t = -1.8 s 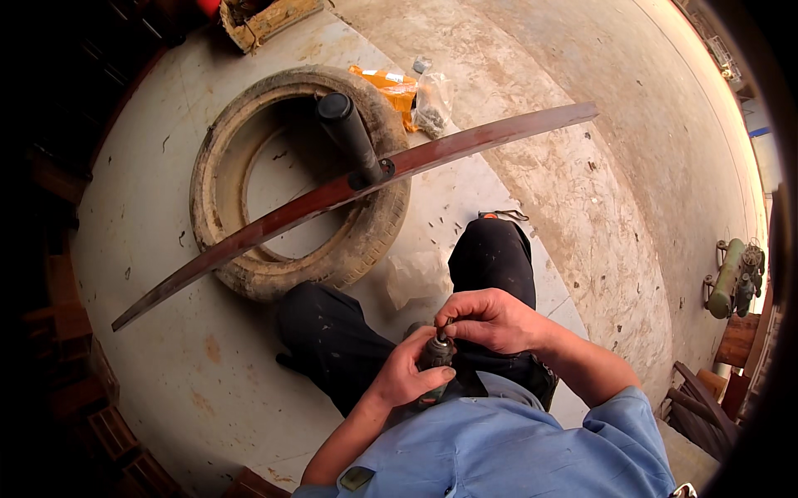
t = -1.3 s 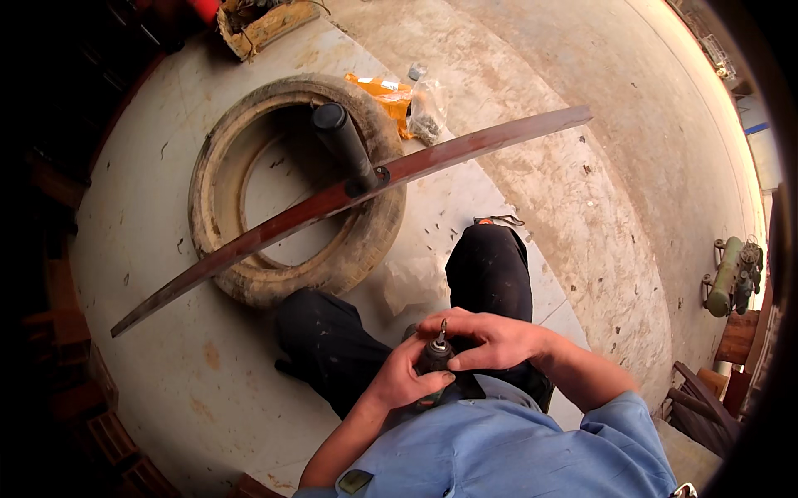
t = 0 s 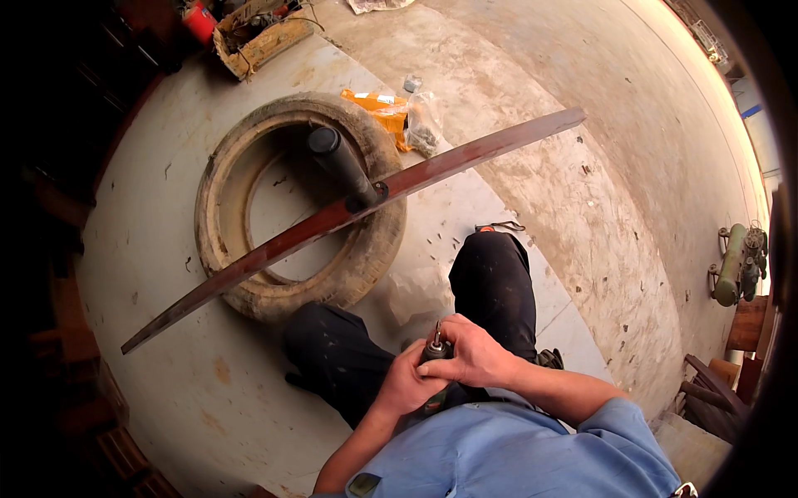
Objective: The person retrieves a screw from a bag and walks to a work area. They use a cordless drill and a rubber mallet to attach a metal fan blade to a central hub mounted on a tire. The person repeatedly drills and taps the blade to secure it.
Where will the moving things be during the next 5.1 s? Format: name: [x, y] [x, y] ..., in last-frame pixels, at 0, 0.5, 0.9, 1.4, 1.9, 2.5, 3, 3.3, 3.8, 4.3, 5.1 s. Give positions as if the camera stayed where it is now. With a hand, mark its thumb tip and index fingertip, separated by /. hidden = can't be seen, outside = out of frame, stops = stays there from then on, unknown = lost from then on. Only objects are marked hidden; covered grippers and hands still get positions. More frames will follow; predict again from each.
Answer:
green cordless drill: [435, 377] [426, 385] [425, 386] [420, 385] [412, 385] [411, 384] [433, 377] [435, 377] [430, 359] [369, 347] [435, 406]
left hand: [448, 371]/[446, 354] [438, 380]/[442, 358] [430, 385]/[436, 362] [413, 381]/[423, 362] [391, 378]/[409, 344] [393, 372]/[404, 347] [442, 357]/[436, 345] [445, 356]/[437, 343] [458, 357]/[441, 342] [451, 358]/[434, 350] [434, 388]/[449, 363]
right hand: [428, 368]/[435, 349] [424, 371]/[422, 354] [416, 375]/[410, 355] [406, 371]/[412, 347] [380, 368]/[378, 357] [381, 363]/[381, 353] [424, 339]/[414, 339] [427, 340]/[415, 339] [437, 344]/[425, 339] [450, 348]/[430, 347] [409, 359]/[415, 375]

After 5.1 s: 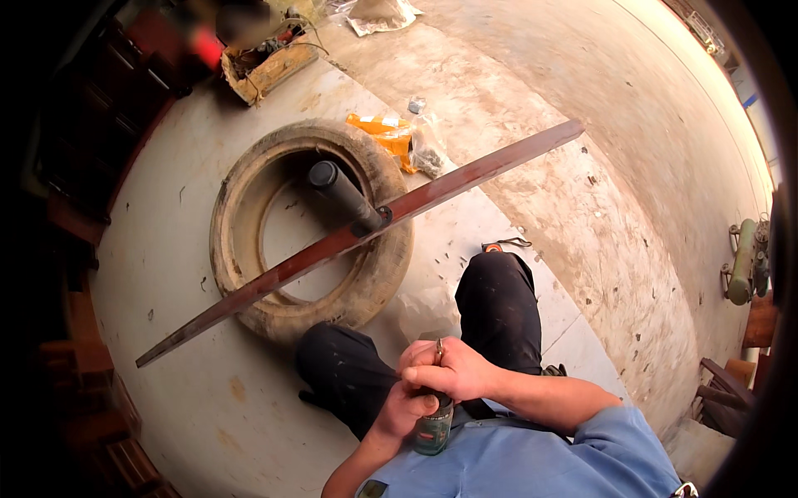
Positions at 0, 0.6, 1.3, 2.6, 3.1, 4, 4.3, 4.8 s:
green cordless drill: [434, 418] [431, 416] [414, 348] [400, 168] [392, 171] [379, 166] [373, 163] [369, 162]
left hand: [433, 401]/[448, 379] [434, 395]/[449, 378] [364, 310]/[401, 313] [379, 234]/[368, 224] stops
right hand: [408, 374]/[415, 389] [411, 369]/[418, 382] [439, 387]/[424, 325] [396, 194]/[414, 198] [391, 198]/[408, 200] [387, 194]/[403, 195] [375, 191]/[396, 193] [365, 194]/[392, 192]

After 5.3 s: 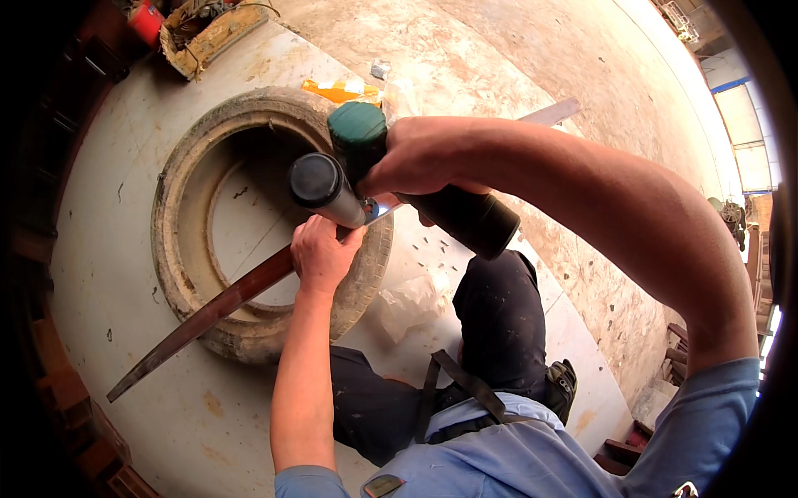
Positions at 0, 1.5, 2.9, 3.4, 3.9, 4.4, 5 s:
green cordless drill: [364, 146] [374, 145] [371, 146] [373, 147] [372, 148] [374, 153] [478, 170]
right hand: [362, 195]/[392, 188] [375, 193]/[397, 192] [368, 199]/[393, 196] [369, 204]/[396, 200] [368, 207]/[398, 203] [371, 210]/[393, 202] [469, 194]/[457, 197]

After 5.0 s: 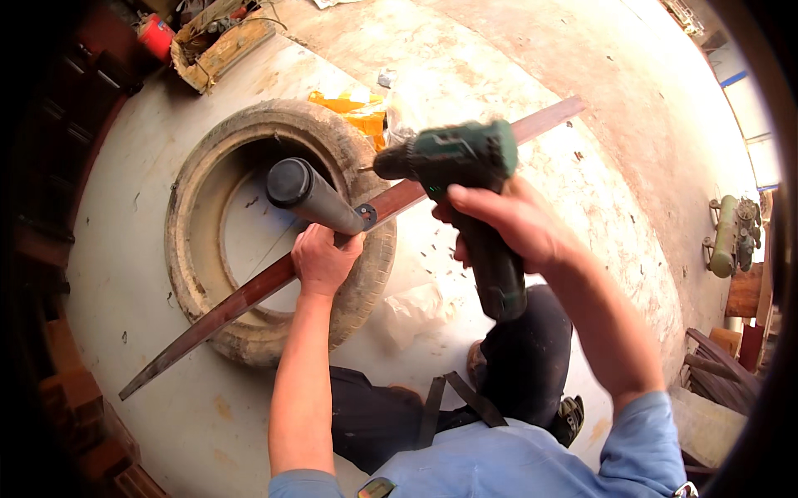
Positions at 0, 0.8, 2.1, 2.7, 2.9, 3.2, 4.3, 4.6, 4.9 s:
green cordless drill: [466, 168] [514, 202] [604, 258] [523, 240] [506, 257] [500, 263] [473, 251] [463, 231] [454, 219]
small dark screw: hidden hidden hidden [409, 263] [386, 254] [394, 253] [385, 227] [381, 216] [381, 216]
left hand: [360, 231]/[346, 222] [360, 234]/[344, 224] [460, 280]/[458, 280] [402, 260]/[407, 258] [381, 256]/[387, 254] [381, 255]/[386, 252] [377, 226]/[383, 224] [384, 219]/[386, 212] [388, 214]/[389, 208]
right hand: [454, 193]/[448, 197] [524, 210]/[487, 222] [620, 278]/[578, 275] [531, 260]/[508, 251] [513, 277]/[491, 265] [506, 287]/[486, 276] [463, 281]/[460, 257] [454, 266]/[453, 250] [445, 254]/[449, 245]

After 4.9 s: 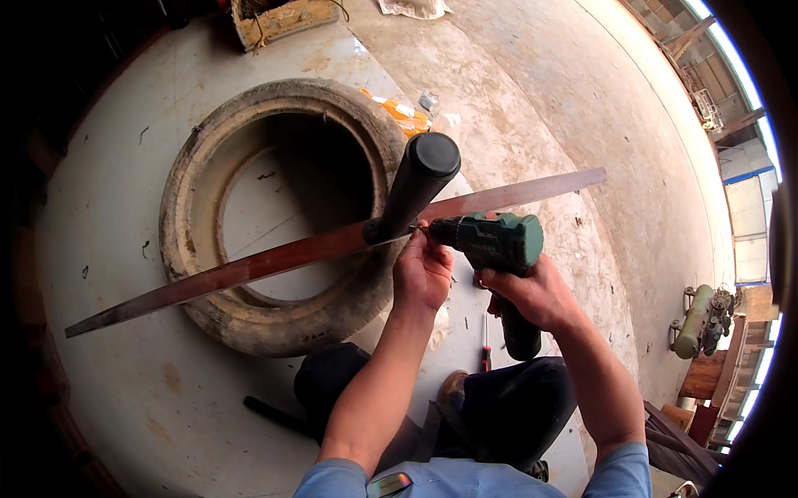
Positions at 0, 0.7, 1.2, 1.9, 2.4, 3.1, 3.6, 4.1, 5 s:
green cordless drill: [499, 247] [482, 194] [466, 189] [467, 183] [466, 175] [464, 180] [471, 181] [477, 184] [477, 170]
left hand: [420, 228]/[423, 222] [395, 247]/[377, 230] [393, 239]/[387, 220] [393, 240]/[388, 226] [392, 241]/[384, 222] [392, 241]/[385, 222] [393, 239]/[386, 226] [393, 240]/[385, 227] [395, 242]/[386, 220]
right hand: [486, 275]/[486, 269] [468, 228]/[481, 240] [452, 226]/[464, 236] [448, 225]/[463, 234] [451, 221]/[467, 229] [448, 222]/[463, 229] [450, 227]/[464, 232] stops

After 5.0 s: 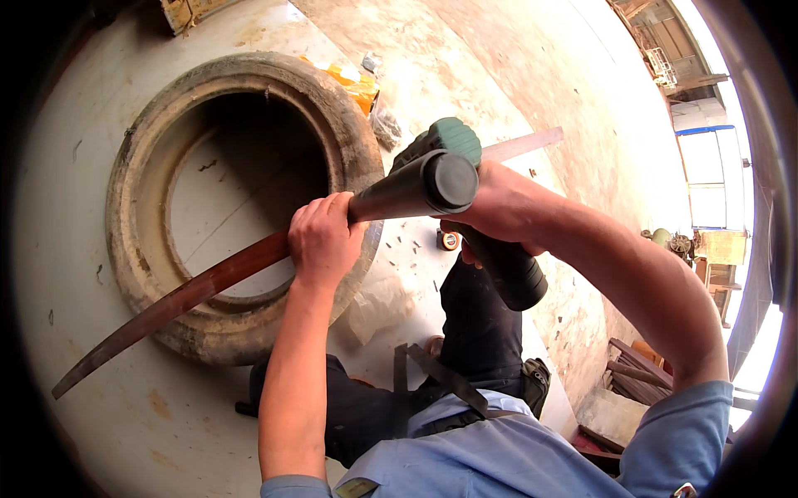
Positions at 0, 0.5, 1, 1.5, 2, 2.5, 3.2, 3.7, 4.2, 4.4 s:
green cordless drill: [454, 144] [453, 142] [457, 168] [494, 239] [497, 231] [494, 248] [501, 245] [506, 249] [447, 342] [426, 351]
left hand: [361, 221]/[349, 199] [363, 221]/[349, 200] [360, 217]/[348, 203] [356, 222]/[346, 203] [357, 220]/[343, 207] [356, 223]/[345, 207] [350, 225]/[341, 207] [346, 237]/[323, 205] [427, 315]/[433, 300] [435, 332]/[429, 334]
right hand: [431, 210]/[440, 212] [431, 211]/[445, 215] [428, 213]/[443, 223] [492, 255]/[473, 262] [497, 246]/[478, 256] [511, 246]/[476, 260] [516, 245]/[480, 255] [522, 248]/[486, 261] [451, 354]/[436, 320] [459, 331]/[445, 314]

